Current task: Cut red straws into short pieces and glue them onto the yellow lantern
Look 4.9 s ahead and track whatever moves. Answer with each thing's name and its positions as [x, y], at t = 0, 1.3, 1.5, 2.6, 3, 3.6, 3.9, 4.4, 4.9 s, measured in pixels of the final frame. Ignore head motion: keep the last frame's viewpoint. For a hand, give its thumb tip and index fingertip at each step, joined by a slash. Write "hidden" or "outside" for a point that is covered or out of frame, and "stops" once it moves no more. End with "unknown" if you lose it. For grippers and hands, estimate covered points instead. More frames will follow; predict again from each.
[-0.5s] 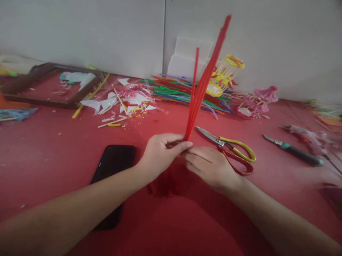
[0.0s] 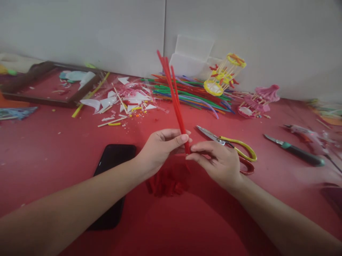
bundle of long red straws: [176, 104] [171, 99] [172, 93] [174, 96] [177, 110] [178, 113] [179, 112] [178, 110] [175, 101]
short red straw piece: hidden [198, 132] [189, 145] hidden hidden hidden hidden hidden hidden
left hand: [190, 136]/[190, 136] [189, 133]/[188, 131] [192, 136]/[190, 133] [197, 140]/[194, 148] [193, 137]/[193, 143] [193, 137]/[191, 144] stops
right hand: [187, 154]/[192, 152] [196, 137]/[198, 143] [190, 143]/[191, 148] [190, 145]/[193, 150] [190, 149]/[190, 149] [193, 151]/[194, 151] [196, 148]/[196, 151] [194, 149]/[194, 151] [192, 150]/[187, 151]

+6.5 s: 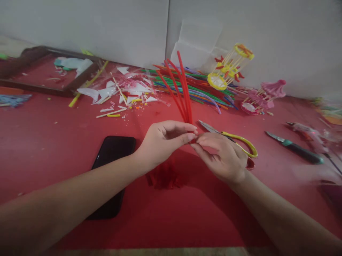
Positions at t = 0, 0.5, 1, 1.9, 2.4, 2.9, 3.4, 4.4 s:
bundle of long red straws: [183, 98] [187, 81] [186, 90] [199, 96] [207, 89] [210, 85] [191, 74] [206, 113]
yellow and red handled scissors: [230, 138] [230, 141] [229, 136] [223, 151] [223, 152] [221, 153] [225, 138] [227, 138]
left hand: [197, 137]/[196, 130] [193, 133]/[191, 125] [186, 126]/[188, 117] [184, 136]/[192, 127] [185, 136]/[193, 128] [184, 136]/[193, 128] [182, 125]/[186, 109] [201, 158]/[204, 143]
right hand: [195, 146]/[196, 148] [236, 143]/[250, 148] [239, 149]/[238, 145] [225, 167]/[237, 163] [224, 167]/[234, 162] [224, 165]/[237, 162] [221, 146]/[242, 148] [195, 161]/[195, 156]

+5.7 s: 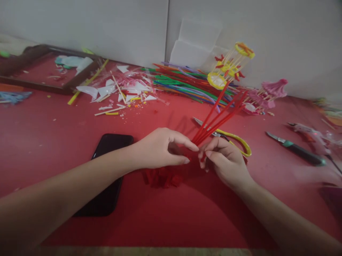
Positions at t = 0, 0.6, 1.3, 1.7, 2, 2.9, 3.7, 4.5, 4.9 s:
bundle of long red straws: [213, 119] [208, 118] [240, 129] [262, 130] [256, 108] [197, 103] [202, 95] [198, 88] [194, 102]
left hand: [189, 164]/[197, 153] [195, 154]/[199, 146] [202, 179]/[205, 166] [203, 162]/[197, 161] [207, 162]/[201, 162] [205, 155]/[199, 150] [202, 148]/[196, 151] [202, 149]/[198, 158] [204, 149]/[199, 148]
right hand: [204, 152]/[209, 154] [198, 149]/[195, 150] [204, 152]/[202, 155] [200, 154]/[199, 154] [203, 149]/[198, 148] [195, 156]/[194, 150] [196, 154]/[200, 152] [192, 157]/[193, 162] [191, 155]/[196, 163]

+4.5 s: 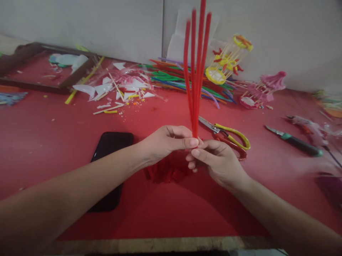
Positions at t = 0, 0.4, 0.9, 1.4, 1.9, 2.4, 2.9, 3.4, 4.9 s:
bundle of long red straws: [196, 82] [192, 97] [203, 87] [194, 107] [181, 102] [192, 110] [193, 111] [192, 111] [186, 103]
left hand: [201, 143]/[198, 152] [203, 143]/[199, 143] [200, 143]/[203, 142] [201, 144]/[199, 140] [194, 132]/[190, 130] [202, 142]/[183, 132] [203, 142]/[186, 132] [201, 144]/[186, 133] [201, 140]/[183, 133]
right hand: [192, 152]/[193, 156] [191, 150]/[196, 157] [195, 150]/[196, 159] [192, 149]/[200, 150] [202, 148]/[201, 138] [196, 153]/[197, 141] [195, 153]/[194, 139] [193, 154]/[194, 141] [195, 148]/[191, 156]

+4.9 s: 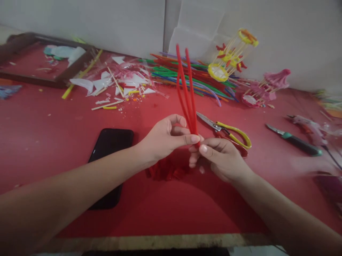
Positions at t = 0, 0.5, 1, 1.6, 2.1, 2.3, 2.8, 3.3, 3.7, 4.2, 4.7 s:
bundle of long red straws: [189, 100] [195, 92] [197, 90] [193, 86] [189, 78] [193, 82] [195, 83] [195, 87] [198, 89] [200, 85] [198, 86]
yellow and red handled scissors: [224, 131] [224, 131] [224, 131] [222, 130] [225, 141] [224, 145] [226, 145] [224, 146] [223, 147] [222, 147] [219, 147]
left hand: [203, 138]/[184, 130] [202, 137]/[193, 135] [199, 138]/[202, 133] [195, 134]/[196, 126] [180, 123]/[182, 114] [181, 127]/[186, 118] [180, 130]/[187, 121] [181, 131]/[188, 123] stops
right hand: [198, 146]/[192, 154] [195, 144]/[196, 155] [191, 147]/[191, 155] [230, 144]/[232, 140] [222, 156]/[238, 151] [222, 160]/[239, 154] [225, 162]/[241, 154] [224, 162]/[238, 155] [222, 162]/[237, 156] [222, 158]/[235, 156] [216, 158]/[235, 155]

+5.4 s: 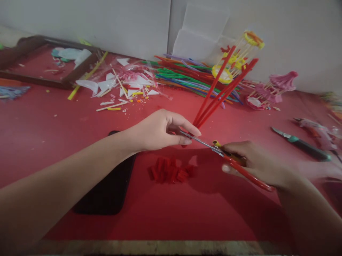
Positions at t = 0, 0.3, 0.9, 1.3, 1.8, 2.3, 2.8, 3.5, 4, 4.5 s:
bundle of long red straws: [216, 96] [229, 78] [206, 88] [203, 100] [205, 105] [210, 107] [215, 125] [226, 124] [258, 130] [254, 104]
yellow and red handled scissors: [224, 156] [225, 155] [232, 132] [230, 130] stops
short red straw piece: hidden hidden hidden hidden hidden [197, 157] [216, 151] hidden hidden hidden
left hand: [191, 144]/[200, 137] [190, 142]/[199, 133] [192, 137]/[198, 122] [199, 144]/[199, 132] [202, 152]/[199, 140] [197, 155]/[197, 144] [201, 152]/[195, 157] [203, 153]/[206, 161] [205, 157]/[202, 143] [193, 144]/[195, 146]
right hand: [217, 171]/[232, 165] [214, 166]/[236, 165] [229, 138]/[243, 141] [227, 139]/[225, 140] [194, 154]/[200, 151] [197, 156]/[196, 151] [218, 151]/[214, 147] [211, 143]/[204, 151] [210, 141]/[205, 143] [196, 136]/[193, 143]

